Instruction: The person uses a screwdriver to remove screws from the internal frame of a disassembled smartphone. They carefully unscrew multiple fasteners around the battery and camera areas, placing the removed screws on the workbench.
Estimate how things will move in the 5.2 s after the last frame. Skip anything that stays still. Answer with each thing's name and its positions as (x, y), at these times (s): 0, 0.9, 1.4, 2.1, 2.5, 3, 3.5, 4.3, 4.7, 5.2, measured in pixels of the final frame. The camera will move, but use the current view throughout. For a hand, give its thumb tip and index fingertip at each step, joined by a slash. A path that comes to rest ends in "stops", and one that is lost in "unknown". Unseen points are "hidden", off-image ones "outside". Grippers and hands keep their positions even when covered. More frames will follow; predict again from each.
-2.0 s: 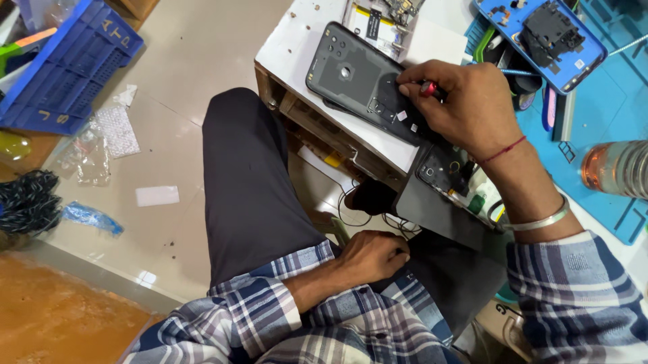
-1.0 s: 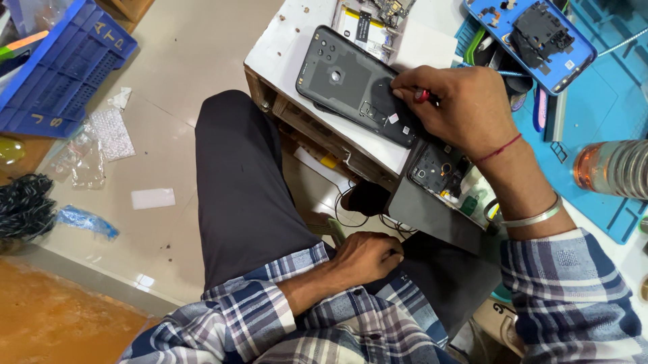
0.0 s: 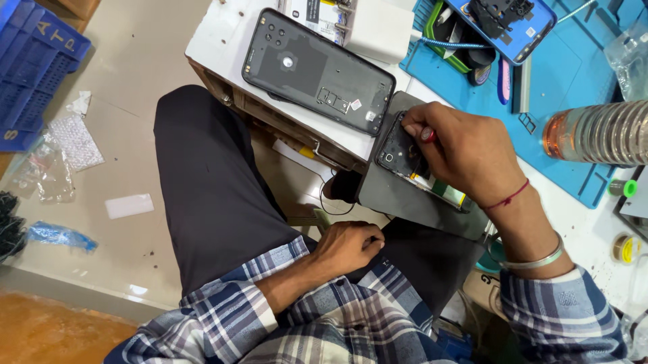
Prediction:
grey precision screwdriver with red cap: (430, 136) (412, 156) (515, 109) (499, 127) (447, 126) (413, 139) (427, 136) (436, 133) (435, 143) (430, 133)
left hand: (379, 245)/(379, 239) (377, 245)/(380, 240) (394, 259)/(394, 253) (389, 168)/(380, 142) (386, 168)/(379, 142) stops
right hand: (414, 129)/(413, 124) (407, 147)/(396, 139) (510, 108)/(521, 72) (463, 145)/(554, 126) (425, 137)/(517, 112) (398, 146)/(442, 121) (415, 141)/(460, 119) (417, 129)/(449, 112) (422, 142)/(441, 127) (407, 135)/(432, 113)

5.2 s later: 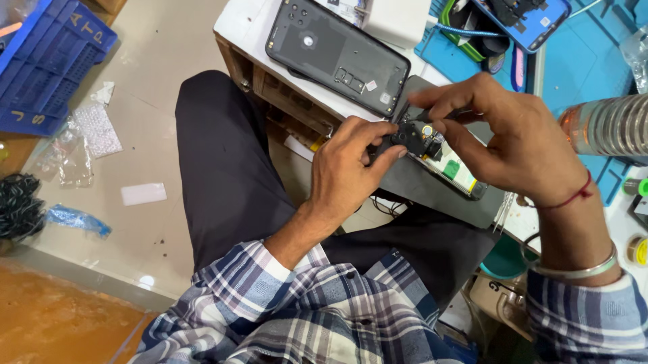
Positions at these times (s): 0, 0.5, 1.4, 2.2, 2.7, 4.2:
grey precision screwdriver with red cap: (451, 113) (448, 106) (456, 101) (449, 106) (405, 66) (380, 59)
right hand: (428, 116)/(454, 94) (425, 114)/(457, 91) (426, 113)/(465, 86) (428, 121)/(449, 68) (377, 79)/(375, 56) (379, 66)/(364, 46)

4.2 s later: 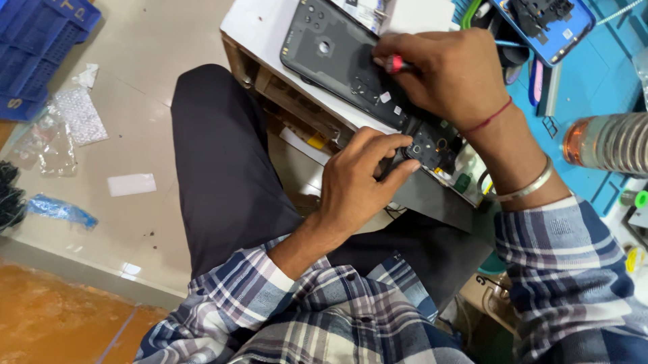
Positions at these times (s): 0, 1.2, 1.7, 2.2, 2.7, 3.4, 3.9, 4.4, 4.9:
grey precision screwdriver with red cap: (400, 65) (520, 185) (453, 131) (445, 132) (531, 104) (508, 99) (505, 104) (496, 105) (487, 99)
left hand: (416, 166)/(407, 140) (440, 198)/(437, 137) (433, 185)/(433, 129) (428, 187)/(427, 131) (423, 189)/(432, 137) (425, 186)/(436, 124) (424, 189)/(430, 128) (422, 187)/(419, 123) (421, 182)/(411, 130)
right hand: (398, 72)/(385, 51) (500, 163)/(505, 163) (446, 128)/(446, 114) (443, 129)/(442, 112) (524, 108)/(541, 80) (488, 108)/(588, 84) (464, 124)/(565, 96) (460, 120)/(544, 81) (463, 110)/(485, 87)

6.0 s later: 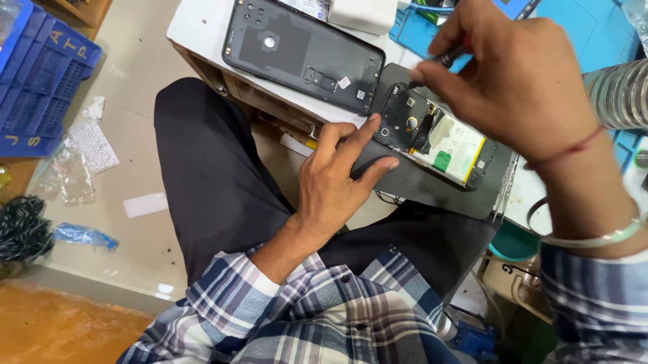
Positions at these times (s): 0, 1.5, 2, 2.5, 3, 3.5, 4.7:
grey precision screwdriver with red cap: (450, 57) (445, 67) (395, 75) (359, 90) (403, 134) (422, 243) (462, 244)
left hand: (394, 166)/(374, 118) (397, 169)/(377, 122) (333, 138)/(330, 119) (322, 130)/(319, 113) (334, 150)/(336, 127) (384, 228)/(386, 221) (402, 221)/(406, 217)
right hand: (418, 72)/(443, 47) (415, 84)/(442, 36) (359, 83)/(365, 70) (340, 93)/(335, 80) (383, 136)/(379, 122) (398, 232)/(407, 223) (426, 227)/(429, 218)

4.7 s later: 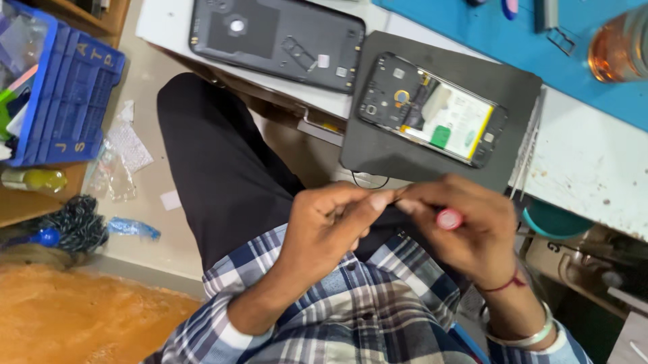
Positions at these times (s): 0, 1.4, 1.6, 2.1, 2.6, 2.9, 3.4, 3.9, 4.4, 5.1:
grey precision screwdriver with red cap: (447, 220) (426, 105) (536, 118) (566, 99) (419, 75) (408, 82) (400, 88) (365, 99) (372, 92) (355, 99)
left hand: (380, 200)/(387, 195) (344, 126)/(335, 99) (349, 128)/(336, 100) (355, 130)/(342, 102) (350, 128)/(339, 104) stops
right hand: (406, 204)/(408, 194) (409, 121)/(438, 60) (554, 117)/(588, 62) (531, 110)/(634, 97) (382, 100)/(480, 69) (378, 105)/(458, 87) (371, 107)/(453, 83) (365, 113)/(390, 77) (352, 115)/(362, 85) (341, 107)/(362, 77)

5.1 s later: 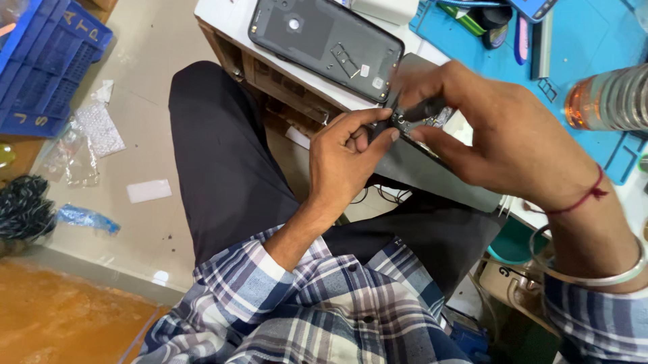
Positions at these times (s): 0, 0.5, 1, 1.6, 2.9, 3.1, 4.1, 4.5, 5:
grey precision screwdriver with red cap: (427, 109) (432, 108) (447, 95) (450, 81) (356, 75) (350, 74) (524, 217) (515, 210) (533, 208)
left hand: (394, 136)/(386, 112) (396, 136)/(388, 112) (398, 134)/(390, 109) (402, 137)/(393, 111) (405, 138)/(389, 118) (407, 141)/(391, 119) (492, 212)/(506, 191) (479, 208)/(499, 187) (476, 208)/(497, 187)
right hand: (413, 114)/(438, 91) (411, 132)/(432, 93) (424, 112)/(445, 88) (454, 49)/outside (354, 67)/(346, 56) (347, 65)/(346, 51) (509, 193)/(510, 192) (501, 186)/(508, 185) (516, 194)/(534, 176)

